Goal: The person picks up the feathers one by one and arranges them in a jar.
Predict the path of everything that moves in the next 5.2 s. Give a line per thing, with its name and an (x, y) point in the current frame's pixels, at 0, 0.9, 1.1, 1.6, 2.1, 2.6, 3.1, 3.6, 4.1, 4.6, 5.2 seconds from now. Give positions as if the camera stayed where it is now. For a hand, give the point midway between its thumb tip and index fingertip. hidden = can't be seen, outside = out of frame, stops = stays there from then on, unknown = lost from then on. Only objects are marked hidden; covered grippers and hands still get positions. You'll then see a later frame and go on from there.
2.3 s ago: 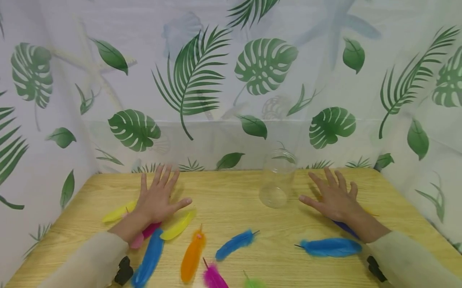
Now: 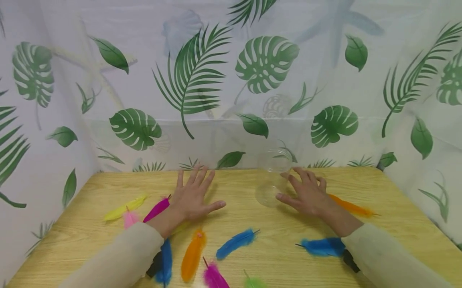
clear plastic jar: (273, 178) (259, 180) (257, 181) (248, 181) (238, 182) stops
right hand: (283, 182) (272, 184) (270, 186) (263, 186) (257, 189) (258, 194) (257, 191) (259, 191) (272, 185) (291, 179) (303, 178)

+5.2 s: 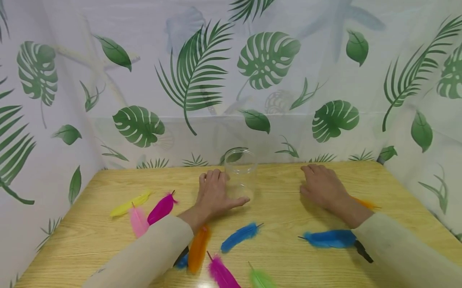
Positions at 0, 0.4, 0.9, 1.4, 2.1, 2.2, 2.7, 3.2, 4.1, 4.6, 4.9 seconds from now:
orange feather: (365, 205) (365, 205) (365, 205) (365, 205) (327, 192) (327, 193) (349, 198) (374, 203) (348, 191) (334, 185) (332, 181)
right hand: (305, 174) (311, 173) (321, 173) (332, 184) (329, 192) (330, 193) (334, 193) (337, 192) (326, 168) (331, 155) (334, 152)

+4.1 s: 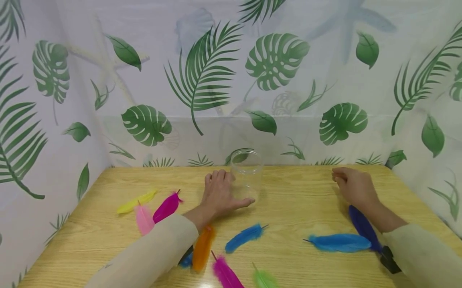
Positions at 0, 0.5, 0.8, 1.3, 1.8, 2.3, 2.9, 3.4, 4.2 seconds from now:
orange feather: (360, 194) (345, 186) (342, 182) (333, 185) (326, 185) (315, 174) (305, 165) (301, 157) (292, 143)
right hand: (333, 171) (338, 158) (341, 154) (337, 159) (328, 158) (321, 148) (313, 141) (309, 132) (301, 120)

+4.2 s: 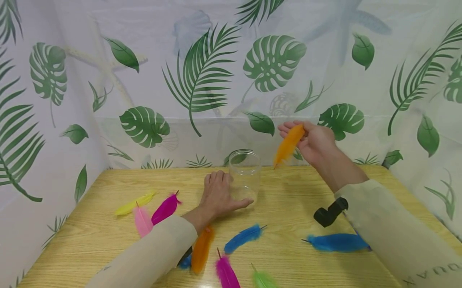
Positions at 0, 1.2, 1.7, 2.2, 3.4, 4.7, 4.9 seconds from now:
orange feather: (289, 144) (242, 180) stops
right hand: (298, 121) (289, 126) (297, 132) (306, 139) (335, 158) (350, 177) (349, 180)

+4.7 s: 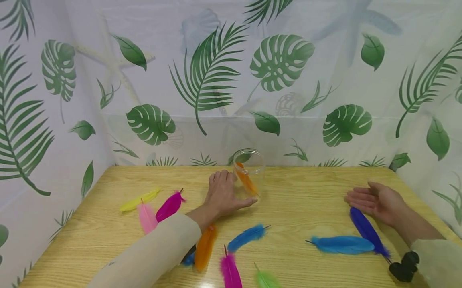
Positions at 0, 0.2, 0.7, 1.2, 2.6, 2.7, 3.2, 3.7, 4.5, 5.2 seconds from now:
dark blue feather: (367, 230) (367, 230) (367, 230) (367, 230) (350, 201) (346, 197) (333, 190) (321, 178) (300, 156) (285, 138)
right hand: (356, 179) (355, 182) (351, 189) (349, 197) (350, 174) (348, 171) (338, 165) (329, 155) (312, 135) (304, 121)

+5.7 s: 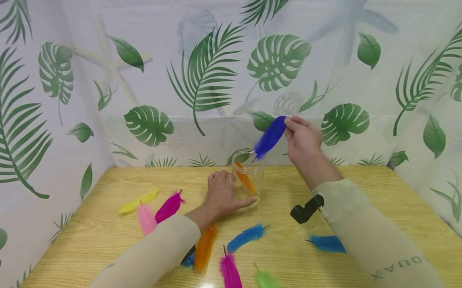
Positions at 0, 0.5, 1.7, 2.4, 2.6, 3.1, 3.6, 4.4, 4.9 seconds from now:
dark blue feather: (271, 137) (262, 150) (250, 182) stops
large light blue feather: (328, 244) (328, 244) (328, 244) (328, 244) (328, 244) (328, 244) (328, 244) (339, 243) (340, 245)
right hand: (291, 120) (283, 125) (293, 147) (300, 166) (303, 173) (310, 189) (321, 203) (342, 222) (350, 235)

